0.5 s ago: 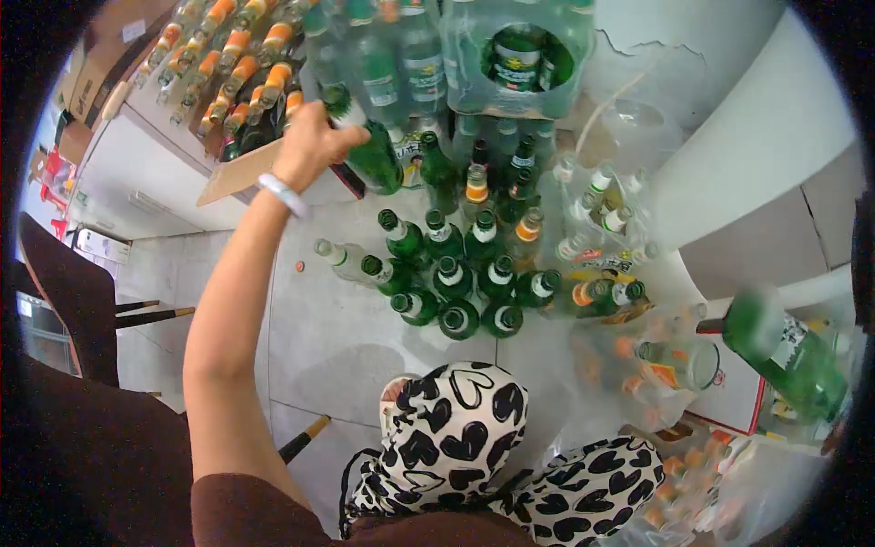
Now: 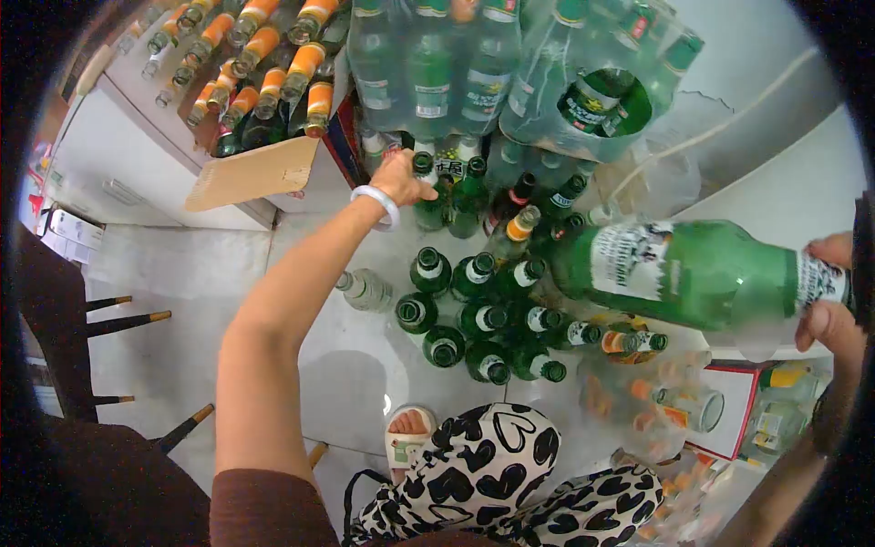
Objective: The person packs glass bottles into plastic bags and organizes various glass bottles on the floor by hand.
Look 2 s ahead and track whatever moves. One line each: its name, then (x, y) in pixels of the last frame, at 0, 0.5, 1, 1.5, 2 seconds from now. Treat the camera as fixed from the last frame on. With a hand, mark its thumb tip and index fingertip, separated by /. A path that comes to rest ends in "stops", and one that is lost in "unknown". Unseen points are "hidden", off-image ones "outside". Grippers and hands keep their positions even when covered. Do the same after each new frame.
green glass beer bottle with white label: (694, 273) (458, 140) (376, 197) (390, 197) (404, 196)
left hand: (431, 197)/(419, 175) (416, 195)/(425, 160) (344, 229)/(349, 206) (389, 207)/(382, 179) (335, 216)/(332, 192)
right hand: (815, 308)/(817, 252) (506, 94)/(501, 70) (386, 167)/(384, 162) (377, 178)/(383, 166) (676, 204)/(669, 198)

